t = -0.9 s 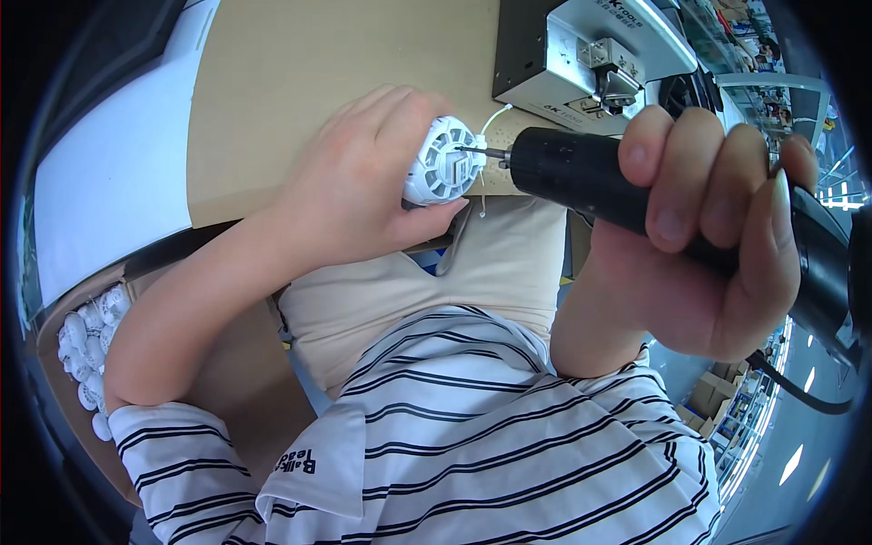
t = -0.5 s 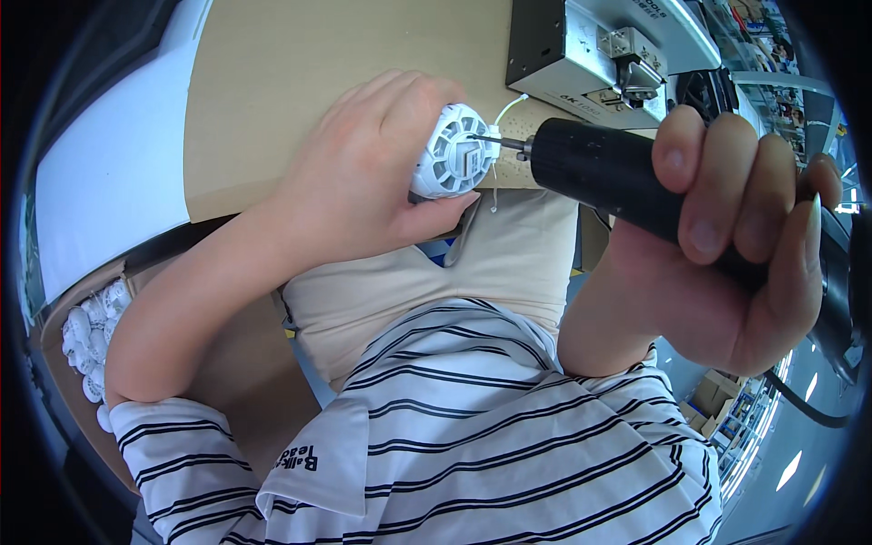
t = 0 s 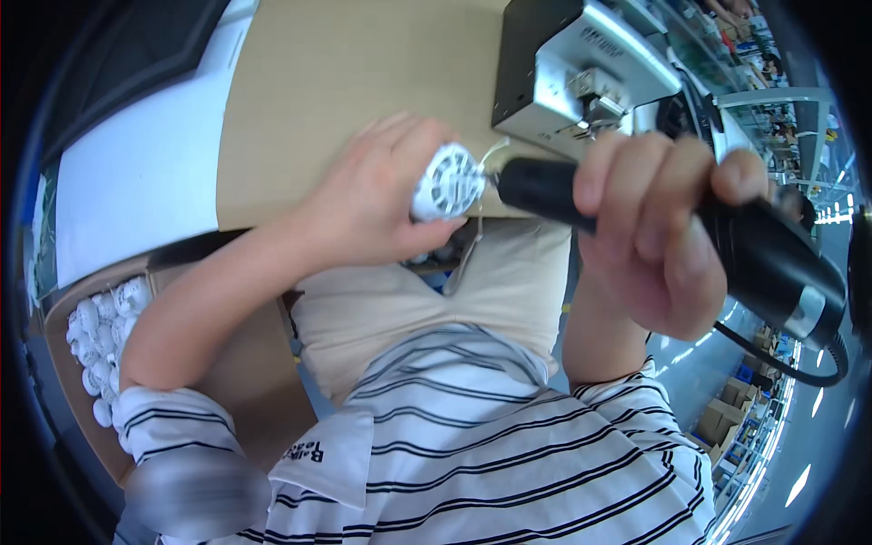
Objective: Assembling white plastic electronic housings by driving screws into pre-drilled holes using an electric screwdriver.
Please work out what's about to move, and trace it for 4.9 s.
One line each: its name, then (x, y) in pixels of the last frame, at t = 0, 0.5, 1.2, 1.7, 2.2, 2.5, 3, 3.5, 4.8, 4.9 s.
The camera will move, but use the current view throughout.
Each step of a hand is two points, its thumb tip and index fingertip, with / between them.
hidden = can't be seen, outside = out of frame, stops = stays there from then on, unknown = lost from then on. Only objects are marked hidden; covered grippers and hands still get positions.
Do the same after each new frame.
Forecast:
round white plastic housing: (446, 181) (431, 171) (417, 166) (406, 165) (420, 169) (426, 176) (432, 177) (435, 173) stops
black electric screwdriver: (661, 221) (737, 203) (739, 177) (736, 166) (616, 231) (594, 226) (577, 216) (581, 221) (598, 204) (602, 197)
left hand: (435, 208)/(453, 145) (423, 185)/(451, 135) (424, 165)/(434, 137) (422, 157)/(425, 130) (428, 153)/(442, 138) (433, 148)/(443, 139) (427, 141)/(446, 136) (429, 136)/(445, 131) stops
right hand: (722, 248)/(753, 220) (777, 236)/(807, 220) (754, 136)/(767, 118) (749, 135)/(758, 113) (708, 261)/(745, 183) (660, 202)/(664, 122) (634, 187)/(623, 123) (686, 225)/(683, 138) (745, 414)/(749, 124) (761, 398)/(745, 101)

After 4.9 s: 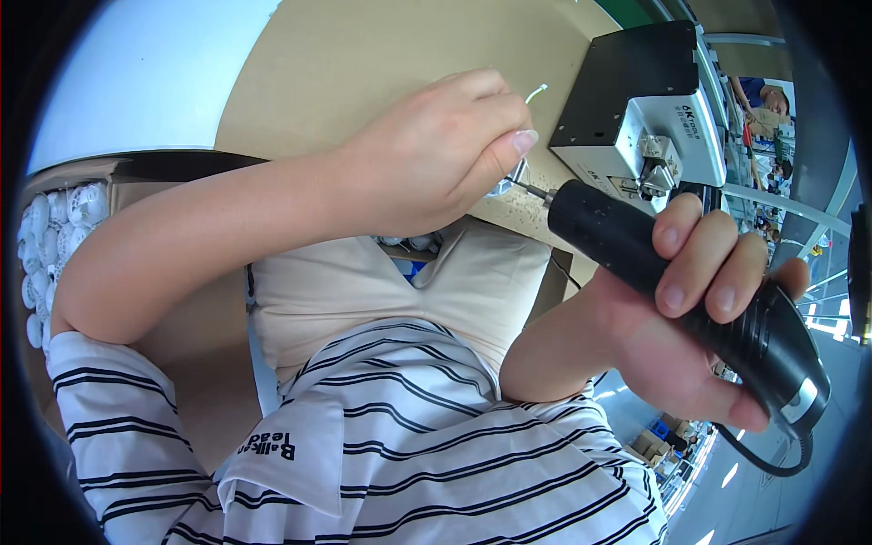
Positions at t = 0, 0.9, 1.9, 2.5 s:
black electric screwdriver: (679, 277) (685, 283) (659, 304) (630, 230)
right hand: (741, 460)/(817, 273) (744, 433)/(814, 271) (726, 314)/(731, 280) (681, 240)/(683, 207)

